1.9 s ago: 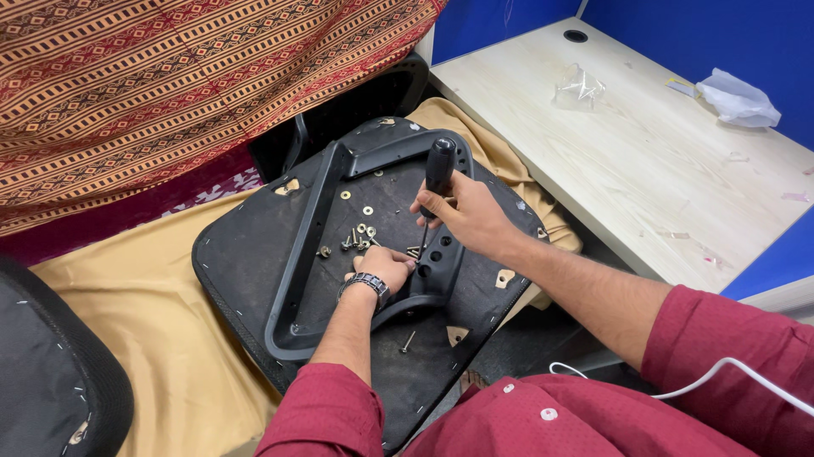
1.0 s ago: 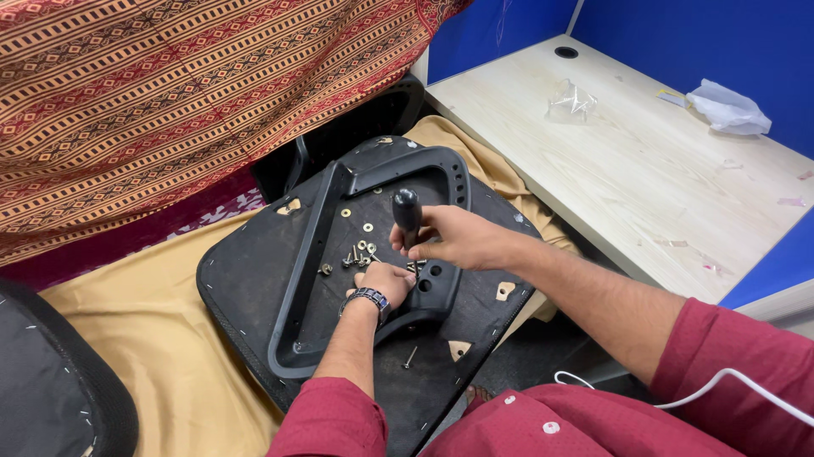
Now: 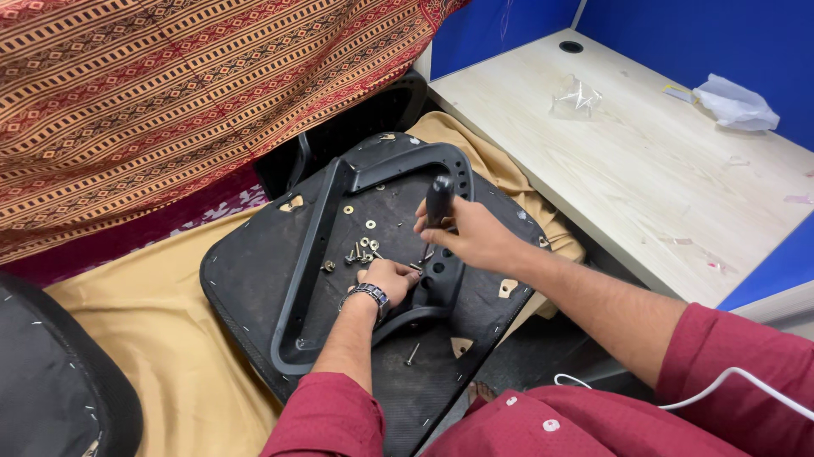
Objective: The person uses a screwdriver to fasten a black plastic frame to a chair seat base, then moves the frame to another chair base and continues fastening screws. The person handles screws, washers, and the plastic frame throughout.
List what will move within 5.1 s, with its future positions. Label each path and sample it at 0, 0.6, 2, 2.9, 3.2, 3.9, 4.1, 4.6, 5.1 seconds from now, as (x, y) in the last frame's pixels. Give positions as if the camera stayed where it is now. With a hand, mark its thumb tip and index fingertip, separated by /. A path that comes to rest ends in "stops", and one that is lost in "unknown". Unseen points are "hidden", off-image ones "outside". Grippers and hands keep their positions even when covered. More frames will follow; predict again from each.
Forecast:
black-handled screwdriver: (436, 212) (440, 205) (414, 217) (412, 225) (416, 222) (419, 222) (425, 219) (412, 220) (409, 218)
right hand: (424, 236)/(423, 216) (423, 231)/(425, 221) (415, 245)/(398, 227) (407, 254)/(406, 227) (410, 252)/(403, 236) (417, 252)/(402, 231) (409, 256)/(417, 231) (411, 246)/(402, 234) (409, 247)/(399, 232)

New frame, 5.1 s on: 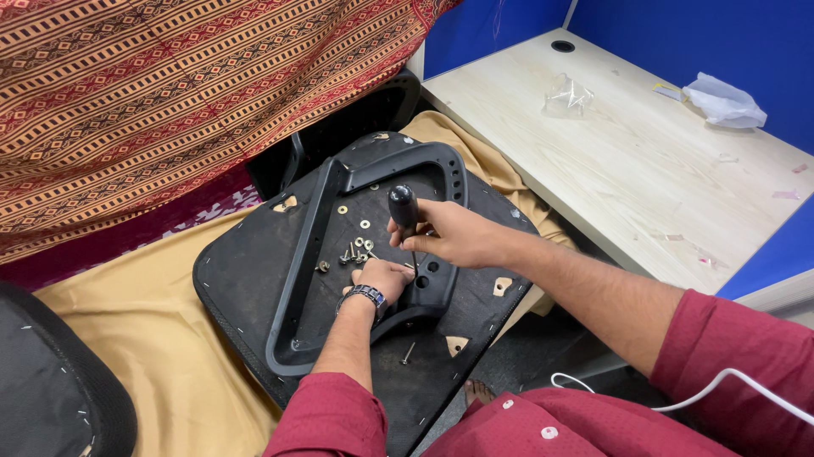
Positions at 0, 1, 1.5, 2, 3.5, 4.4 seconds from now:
black-handled screwdriver: (406, 218) (424, 208) (423, 209) (425, 210) (427, 210) (416, 223)
right hand: (406, 248)/(395, 232) (416, 231)/(411, 220) (417, 234)/(411, 222) (417, 234)/(413, 221) (419, 235)/(414, 225) (408, 259)/(410, 240)

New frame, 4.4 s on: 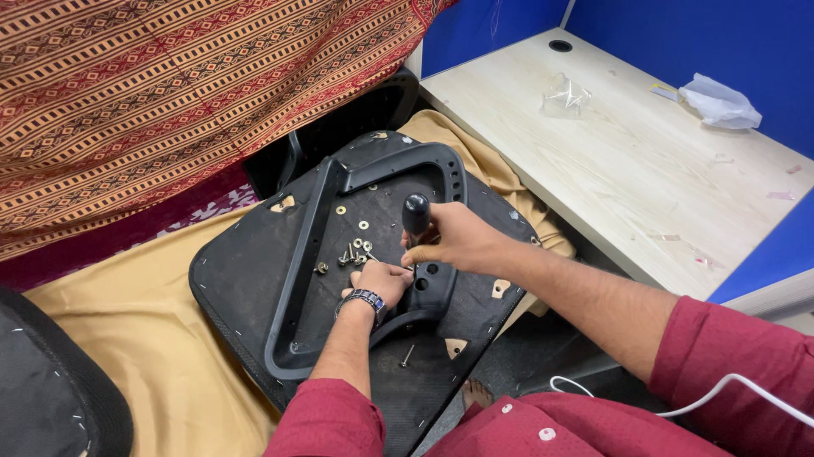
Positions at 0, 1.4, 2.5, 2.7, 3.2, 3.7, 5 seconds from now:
black-handled screwdriver: (415, 225) (425, 219) (402, 231) (390, 241) (401, 236) (409, 230) (414, 223)
right hand: (406, 261)/(408, 242) (410, 257)/(416, 239) (407, 260)/(392, 246) (397, 271)/(402, 245) stops

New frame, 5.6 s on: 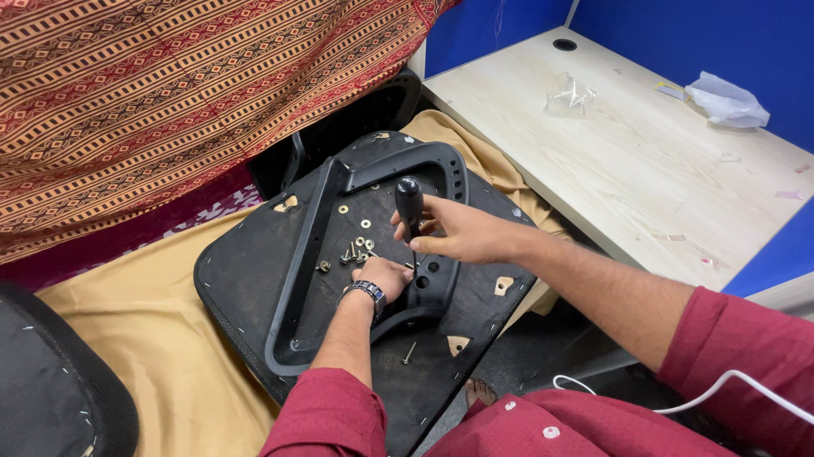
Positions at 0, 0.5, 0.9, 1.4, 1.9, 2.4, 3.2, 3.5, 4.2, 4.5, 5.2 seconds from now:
black-handled screwdriver: (411, 215) (401, 231) (417, 216) (433, 204) (487, 222) (472, 258) (455, 247) (400, 246) (244, 315) (220, 352) (250, 366)
black plastic armrest frame: (429, 288) (426, 290) (425, 289) (426, 287) (425, 286) (426, 283) (399, 307) (340, 311) (172, 413) outside outside
left hand: (411, 273)/(411, 270) (410, 272)/(404, 270) (410, 274)/(410, 271) (412, 270)/(408, 271) (406, 274)/(407, 272) (379, 294)/(377, 285) (258, 353)/(245, 340) (159, 381)/(149, 367) outside outside outside
right hand: (411, 249)/(394, 223) (398, 267)/(401, 237) (413, 251)/(407, 240) (413, 227)/(412, 220) (463, 225)/(474, 219) (437, 248)/(463, 267) (426, 254)/(437, 253) (369, 255)/(377, 251) (204, 332)/(219, 317) (183, 361)/(196, 360) (207, 372)/(231, 386)

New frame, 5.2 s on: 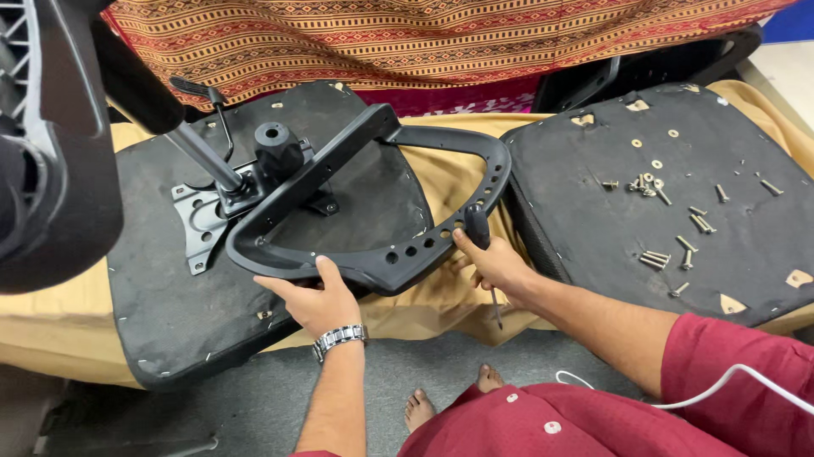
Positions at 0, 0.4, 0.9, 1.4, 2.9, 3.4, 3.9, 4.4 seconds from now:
black-handled screwdriver: (482, 248) (491, 168) (410, 166) (399, 177) (394, 191) (393, 190) (394, 189) (410, 189)
black plastic armrest frame: (388, 267) (386, 264) (393, 263) (398, 262) stops
left hand: (323, 260)/(256, 277) (350, 255)/(297, 239) (372, 259)/(382, 249) (393, 237)/(392, 233) (401, 226)/(388, 237) (396, 229)/(390, 230) (398, 227)/(390, 234) (395, 230)/(392, 237)
right hand: (455, 234)/(458, 256) (477, 164)/(481, 163) (398, 179)/(399, 169) (385, 200)/(386, 188) (392, 223)/(383, 214) (392, 223)/(381, 206) (389, 227)/(384, 209) (382, 222)/(407, 194)

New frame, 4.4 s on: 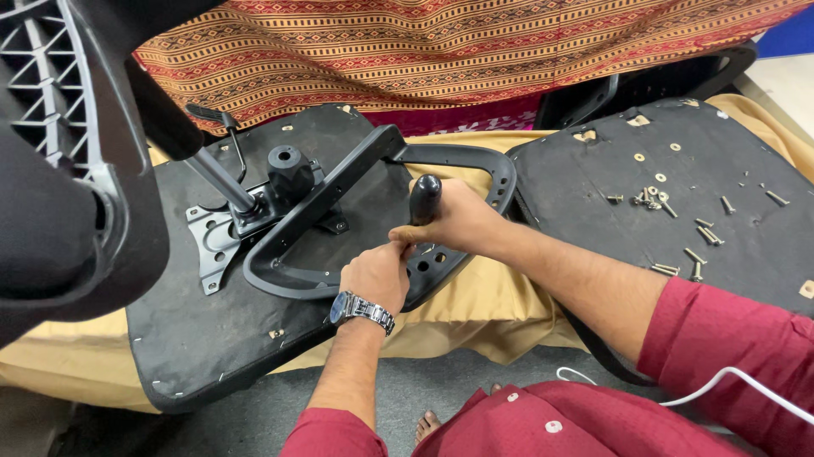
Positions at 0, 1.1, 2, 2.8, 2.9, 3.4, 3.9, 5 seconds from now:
black-handled screwdriver: (422, 207) (601, 277) (594, 278) (686, 247) (702, 238) (711, 207) (664, 201) (565, 247)
black plastic armrest frame: (413, 275) (412, 269) (390, 218) (402, 228) (403, 228) (409, 229) (410, 228) (389, 232)
left hand: (408, 247)/(404, 254) (470, 297)/(487, 264) (513, 291)/(521, 266) (582, 273)/(536, 269) (590, 268)/(538, 265) (592, 273)/(540, 274) (598, 285)/(542, 273) (575, 289)/(545, 281)
right hand: (396, 240)/(420, 212) (576, 243)/(589, 265) (562, 255)/(578, 258) (659, 242)/(652, 238) (673, 232)/(665, 230) (683, 203)/(692, 197) (631, 204)/(630, 208) (556, 266)/(557, 269)

